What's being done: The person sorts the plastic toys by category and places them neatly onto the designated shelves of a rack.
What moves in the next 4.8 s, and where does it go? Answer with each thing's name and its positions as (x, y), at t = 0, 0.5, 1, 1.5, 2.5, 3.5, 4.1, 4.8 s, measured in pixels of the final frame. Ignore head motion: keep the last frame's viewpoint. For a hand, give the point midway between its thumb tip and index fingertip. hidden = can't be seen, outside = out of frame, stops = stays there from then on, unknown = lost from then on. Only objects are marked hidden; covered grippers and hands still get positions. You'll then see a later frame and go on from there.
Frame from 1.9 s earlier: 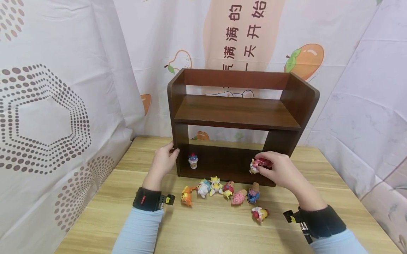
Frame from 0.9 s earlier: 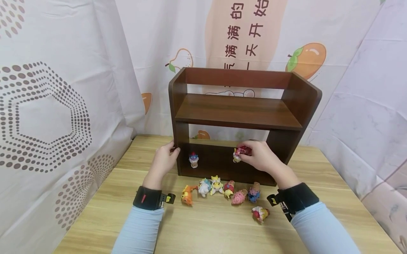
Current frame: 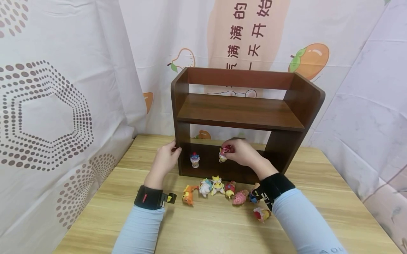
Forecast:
pink bear figurine with red hat: (224, 154) (217, 157) (212, 161) (208, 161) stops
right hand: (227, 152) (219, 153) (214, 158) (210, 159) (209, 159) (208, 159) (213, 152) (219, 152)

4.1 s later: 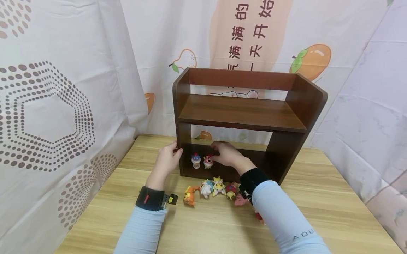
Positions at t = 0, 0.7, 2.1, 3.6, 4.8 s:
right hand: (214, 153) (221, 153) (248, 170) (263, 207) (263, 219)

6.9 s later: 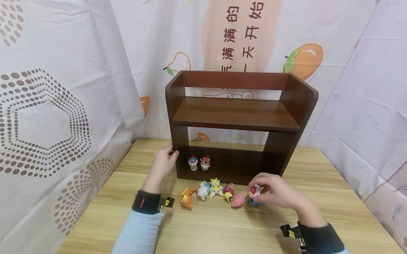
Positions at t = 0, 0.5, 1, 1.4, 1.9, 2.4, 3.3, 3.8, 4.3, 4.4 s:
red and white ice cream figurine: (256, 191) (257, 178) (258, 175) (259, 173) (258, 172) (252, 169) (238, 163) (230, 163) (224, 165) (223, 166)
right hand: (256, 196) (260, 181) (262, 177) (263, 175) (262, 174) (255, 171) (241, 164) (232, 164) (226, 167) (225, 167)

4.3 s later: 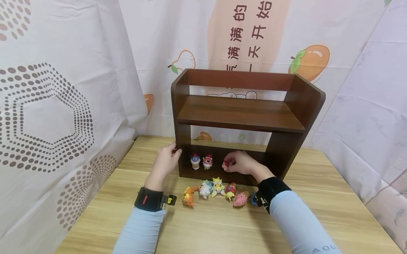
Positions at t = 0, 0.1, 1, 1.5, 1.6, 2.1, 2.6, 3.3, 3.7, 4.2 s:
right hand: (229, 167) (228, 167) (226, 166) (228, 157) (229, 158) (229, 165) (225, 164) stops

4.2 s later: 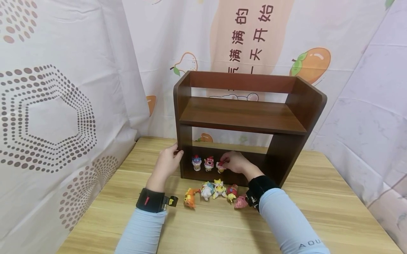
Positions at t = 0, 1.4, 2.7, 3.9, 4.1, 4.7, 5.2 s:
right hand: (226, 164) (237, 153) (261, 178) (262, 203) stops

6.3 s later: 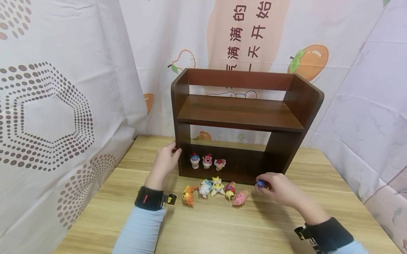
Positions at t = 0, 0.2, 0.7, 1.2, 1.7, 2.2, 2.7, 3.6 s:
blue Stitch ice cream figurine: (261, 185) (262, 184) (266, 182) (270, 181) (274, 180) (272, 178) (266, 173) (252, 163)
right hand: (261, 187) (263, 185) (267, 184) (275, 182) (279, 180) (278, 177) (272, 172) (257, 161)

